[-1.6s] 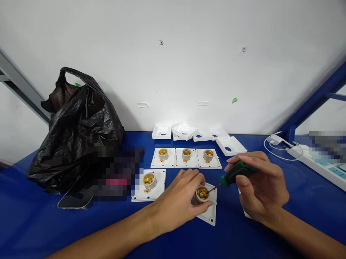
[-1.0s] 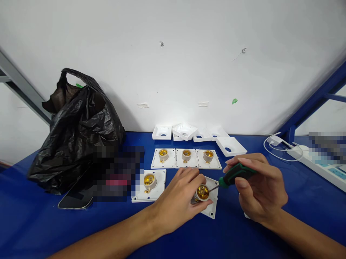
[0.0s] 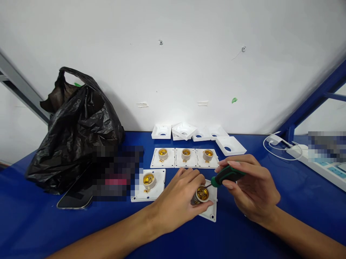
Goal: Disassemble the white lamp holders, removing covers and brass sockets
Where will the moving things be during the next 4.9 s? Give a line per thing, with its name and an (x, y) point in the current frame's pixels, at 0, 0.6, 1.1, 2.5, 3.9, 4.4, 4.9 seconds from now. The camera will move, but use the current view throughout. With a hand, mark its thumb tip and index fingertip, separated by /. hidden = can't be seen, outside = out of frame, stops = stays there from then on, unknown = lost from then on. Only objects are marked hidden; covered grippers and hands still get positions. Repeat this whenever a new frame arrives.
green and black screwdriver: (225, 175) (221, 174) (221, 174) (221, 172) (219, 168) (222, 174) (222, 174)
right hand: (222, 182)/(234, 165) (218, 181)/(221, 161) (219, 179)/(224, 161) (216, 178)/(222, 159) (216, 174)/(216, 153) (215, 181)/(215, 160) (214, 185)/(226, 161)

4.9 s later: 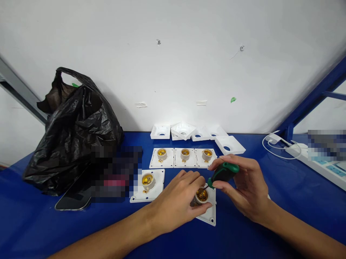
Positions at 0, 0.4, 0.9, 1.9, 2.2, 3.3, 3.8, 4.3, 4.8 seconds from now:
green and black screwdriver: (221, 173) (219, 181) (218, 174) (218, 174) (218, 174) (218, 173) (216, 165) (222, 168) (222, 165)
right hand: (213, 185)/(225, 161) (215, 195)/(214, 167) (215, 185)/(216, 161) (218, 183)/(219, 160) (218, 184)/(218, 161) (209, 187)/(214, 160) (212, 178)/(216, 151) (210, 179)/(223, 157) (207, 171)/(223, 154)

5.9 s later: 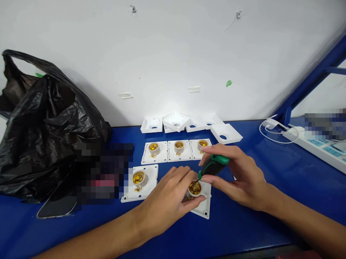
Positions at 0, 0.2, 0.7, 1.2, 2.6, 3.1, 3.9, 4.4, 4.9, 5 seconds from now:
green and black screwdriver: (211, 166) (212, 165) (212, 168) (207, 182) (205, 163) (209, 163) (205, 165) (203, 164) (202, 169) (201, 167)
right hand: (205, 182)/(204, 151) (206, 180)/(205, 149) (207, 182)/(199, 154) (200, 197)/(190, 168) (198, 179)/(192, 148) (204, 177)/(199, 145) (199, 182)/(190, 153) (200, 184)/(198, 155) (205, 179)/(193, 162) (206, 184)/(193, 161)

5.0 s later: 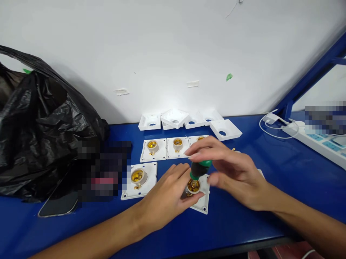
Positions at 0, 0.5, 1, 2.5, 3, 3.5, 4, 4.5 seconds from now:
green and black screwdriver: (199, 168) (189, 170) (193, 175) (197, 169) (198, 166) (197, 163) (206, 157) (210, 164)
left hand: (203, 193)/(202, 177) (202, 191)/(201, 176) (204, 195)/(203, 176) (202, 194)/(194, 186) (202, 196)/(196, 180) (201, 194)/(196, 182) stops
right hand: (204, 184)/(190, 162) (193, 179)/(172, 171) (201, 179)/(182, 168) (206, 177)/(192, 158) (204, 173)/(191, 149) (204, 171)/(190, 145) (204, 160)/(195, 140) (194, 178)/(198, 156)

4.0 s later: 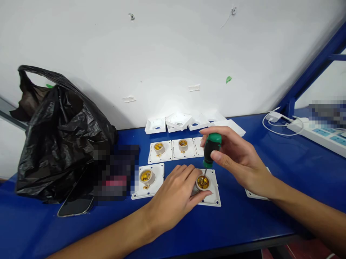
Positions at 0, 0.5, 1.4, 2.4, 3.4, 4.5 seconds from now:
green and black screwdriver: (211, 150) (215, 157) (210, 156) (215, 158) (212, 153) (254, 111)
white square base plate: (207, 189) (207, 189) (207, 189) (207, 190) (206, 189) (225, 187)
left hand: (210, 193)/(202, 181) (209, 192)/(203, 181) (210, 191)/(205, 179) (212, 192)/(205, 180) (211, 189)/(204, 179) (211, 165)/(230, 162)
right hand: (210, 154)/(201, 136) (201, 172)/(204, 149) (212, 160)/(198, 144) (221, 159)/(208, 156) (219, 154)/(206, 143) (260, 102)/(256, 93)

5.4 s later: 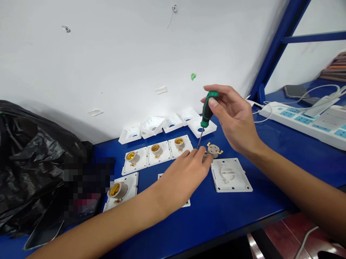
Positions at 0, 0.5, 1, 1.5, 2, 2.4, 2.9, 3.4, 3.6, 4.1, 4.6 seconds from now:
green and black screwdriver: (208, 110) (209, 110) (209, 110) (218, 101) (217, 103) (216, 104) (217, 104) (204, 116) (204, 118) (195, 131) (189, 137)
round brass socket: (206, 158) (207, 156) (208, 160) (205, 153) stops
white square base plate: (230, 175) (230, 175) (230, 175) (230, 175) (230, 175) (230, 175) (227, 176) (202, 183) (198, 179) (194, 175) (194, 175)
left hand: (190, 170)/(208, 165) (194, 166)/(207, 164) (208, 164)/(212, 159) (202, 159)/(203, 152) (203, 156)/(203, 151) (204, 156)/(203, 147) (209, 208)/(216, 194) (192, 207)/(187, 202) (188, 203)/(184, 202) (180, 196)/(177, 195) (178, 195)/(179, 195)
right hand: (209, 101)/(204, 91) (209, 101)/(204, 92) (209, 100)/(204, 92) (220, 93)/(216, 80) (220, 93)/(214, 81) (218, 94)/(214, 82) (218, 95)/(215, 83) (206, 107)/(204, 97) (205, 110)/(203, 100) (194, 121)/(190, 113) (178, 149)/(179, 135)

